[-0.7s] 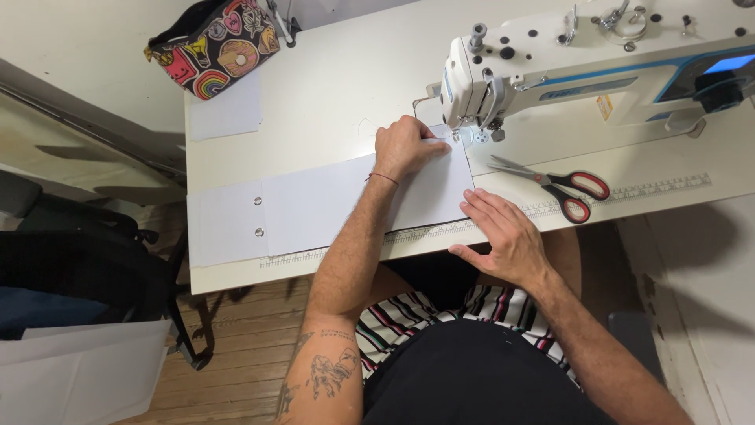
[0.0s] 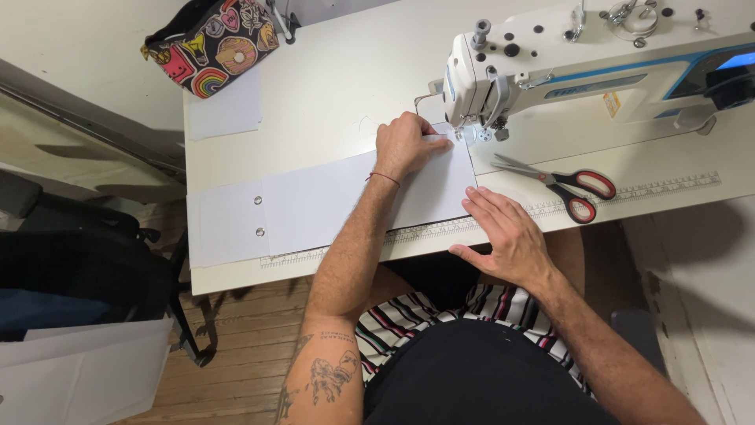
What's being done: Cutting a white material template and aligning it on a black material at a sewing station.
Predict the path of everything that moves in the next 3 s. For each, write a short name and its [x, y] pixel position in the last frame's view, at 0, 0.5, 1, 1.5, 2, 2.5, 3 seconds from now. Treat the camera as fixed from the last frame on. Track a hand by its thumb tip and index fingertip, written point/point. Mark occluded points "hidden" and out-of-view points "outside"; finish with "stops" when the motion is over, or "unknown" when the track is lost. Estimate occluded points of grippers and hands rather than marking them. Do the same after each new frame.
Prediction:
right hand: [451, 250]/[463, 204] [620, 164]/[670, 124] [619, 166]/[653, 135] [619, 164]/[655, 133] [601, 170]/[663, 125] [454, 258]/[466, 203] [452, 252]/[467, 196]

